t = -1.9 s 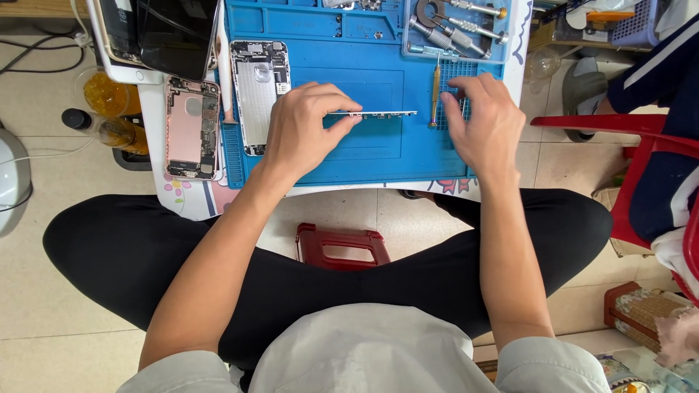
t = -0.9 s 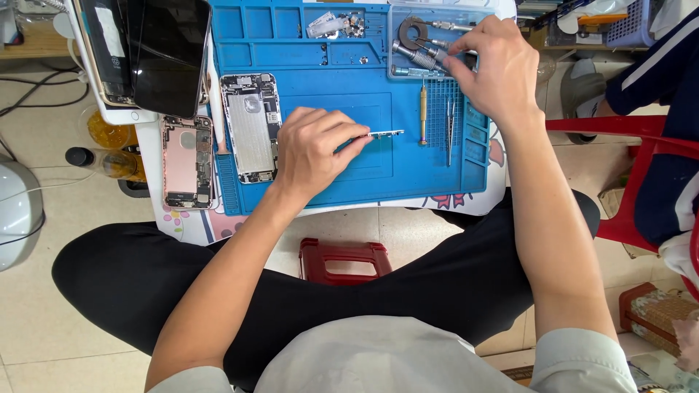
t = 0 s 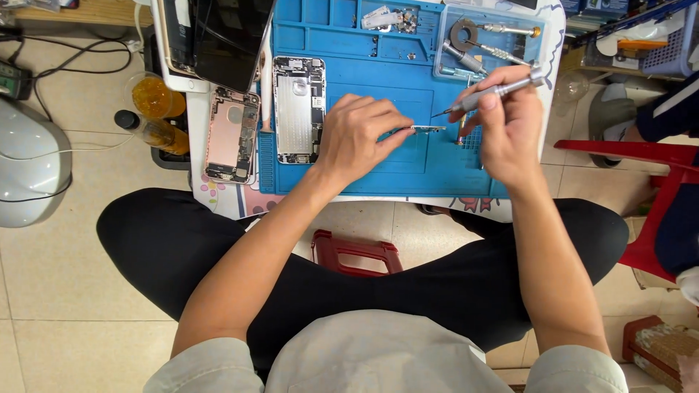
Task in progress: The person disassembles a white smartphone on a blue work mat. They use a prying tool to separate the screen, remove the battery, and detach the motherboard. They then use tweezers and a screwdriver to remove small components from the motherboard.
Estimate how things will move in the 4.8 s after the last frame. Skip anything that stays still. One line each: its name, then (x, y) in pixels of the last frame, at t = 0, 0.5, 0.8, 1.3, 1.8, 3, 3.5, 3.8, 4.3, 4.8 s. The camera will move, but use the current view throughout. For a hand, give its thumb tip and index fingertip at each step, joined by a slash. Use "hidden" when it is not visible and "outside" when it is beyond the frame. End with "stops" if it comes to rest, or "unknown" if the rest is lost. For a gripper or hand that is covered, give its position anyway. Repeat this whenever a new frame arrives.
thick gray metal screwdriver: (491, 94) (452, 116) (450, 118) (444, 123) (437, 122) (429, 126) (428, 124) (429, 123) (428, 125) (435, 122)
right hand: (485, 95)/(482, 89) (435, 120)/(441, 112) (431, 124)/(434, 116) (421, 125)/(432, 117) (421, 120)/(443, 106) (433, 112)/(433, 107) (438, 116)/(426, 108) (439, 116)/(433, 103) (428, 118)/(427, 112) (441, 128)/(430, 105)

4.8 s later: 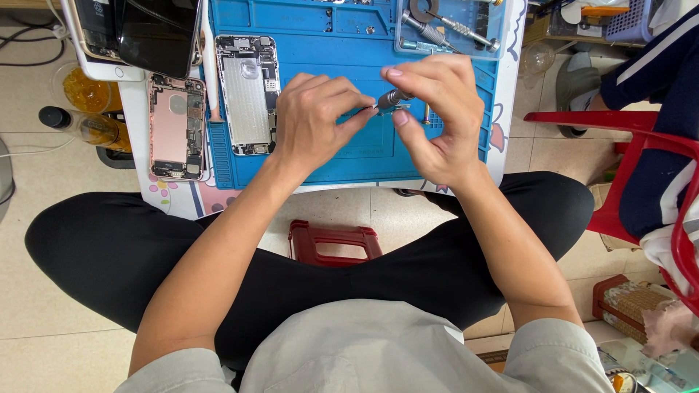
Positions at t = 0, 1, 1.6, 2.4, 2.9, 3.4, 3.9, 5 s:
thick gray metal screwdriver: (392, 98) (397, 87) (419, 73) (500, 35) (471, 20) (460, 32) hidden (456, 32)
curved metal tweezers: hidden hidden hidden (453, 114) (453, 114) (453, 114) (453, 114) (457, 133)
left hand: (377, 103)/(370, 103) (377, 105)/(369, 105) (385, 114)/(373, 101) (377, 103)/(377, 103) stops
right hand: (402, 105)/(388, 79) (388, 100)/(403, 57) (401, 84)/(443, 27) (476, 14)/(508, 31) (468, 19)/(470, 8) (459, 31)/(459, 24) (435, 25)/(431, 18) (466, 107)/(458, 103)

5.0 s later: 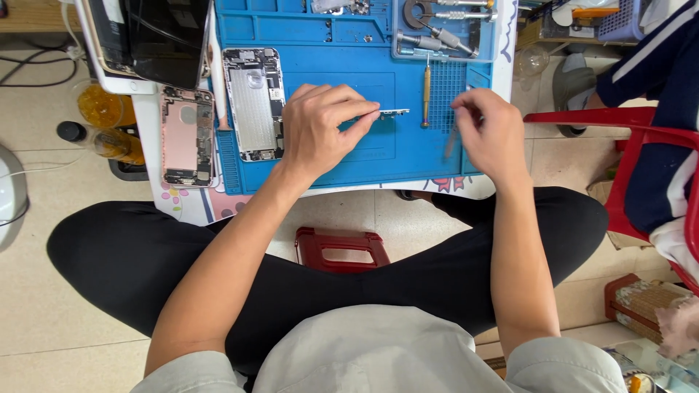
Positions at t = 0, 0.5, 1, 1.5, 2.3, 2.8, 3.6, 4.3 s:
curved metal tweezers: (453, 133) (422, 137) (432, 89) (423, 85) (421, 85) (515, 97) (520, 107) (530, 106)
right hand: (462, 109)/(455, 106) (431, 116)/(430, 119) (408, 94)/(410, 98) (399, 91)/(404, 96) (397, 90)/(400, 94) (495, 88)/(495, 95) (503, 95)/(501, 97) (514, 91)/(511, 93)

